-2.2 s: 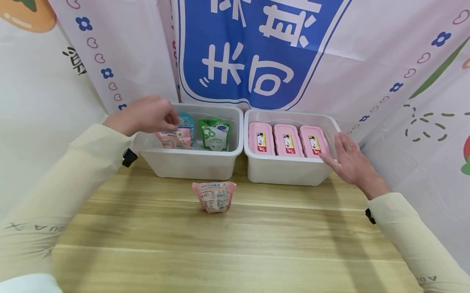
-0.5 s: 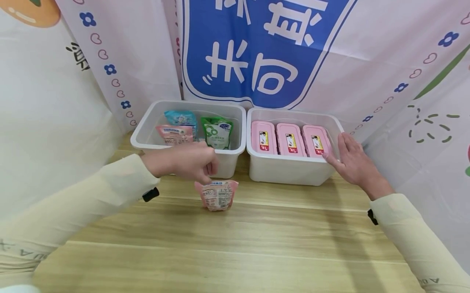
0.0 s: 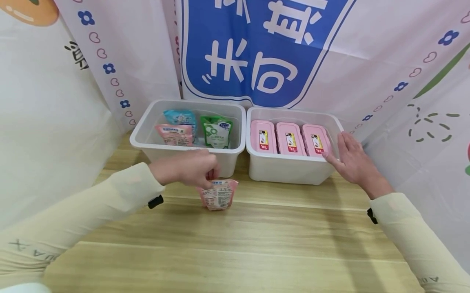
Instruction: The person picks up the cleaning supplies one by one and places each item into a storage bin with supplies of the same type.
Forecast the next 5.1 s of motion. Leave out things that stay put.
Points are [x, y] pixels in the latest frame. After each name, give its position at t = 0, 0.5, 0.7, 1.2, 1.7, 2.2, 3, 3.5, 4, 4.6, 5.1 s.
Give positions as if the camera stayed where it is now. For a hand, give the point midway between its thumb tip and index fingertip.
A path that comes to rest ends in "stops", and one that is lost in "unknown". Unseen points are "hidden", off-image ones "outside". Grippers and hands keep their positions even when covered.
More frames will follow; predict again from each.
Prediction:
pink refill pouch: [217, 195] [218, 195] [218, 195] [214, 195] [211, 189] [208, 176] [208, 154] [209, 140] [211, 127] [213, 121] [216, 121]
left hand: [206, 186] [207, 184] [206, 183] [203, 181] [203, 176] [201, 161] [201, 134] [201, 119] [206, 105] [208, 97] [209, 97]

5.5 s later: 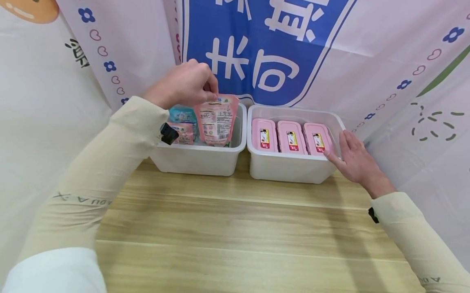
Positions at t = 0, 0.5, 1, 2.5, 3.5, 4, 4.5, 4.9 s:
pink refill pouch: [217, 121] [217, 125] [217, 129] [218, 135] stops
left hand: [211, 98] [210, 105] [210, 112] [211, 125] [211, 128] [212, 130] stops

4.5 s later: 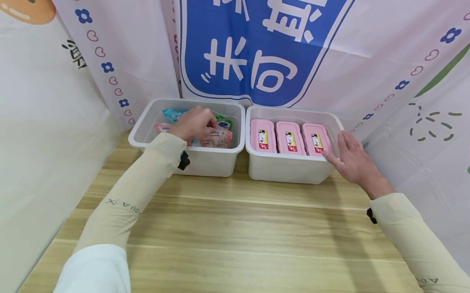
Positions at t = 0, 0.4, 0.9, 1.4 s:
left hand: [210, 132] [209, 133] [201, 128] [183, 120]

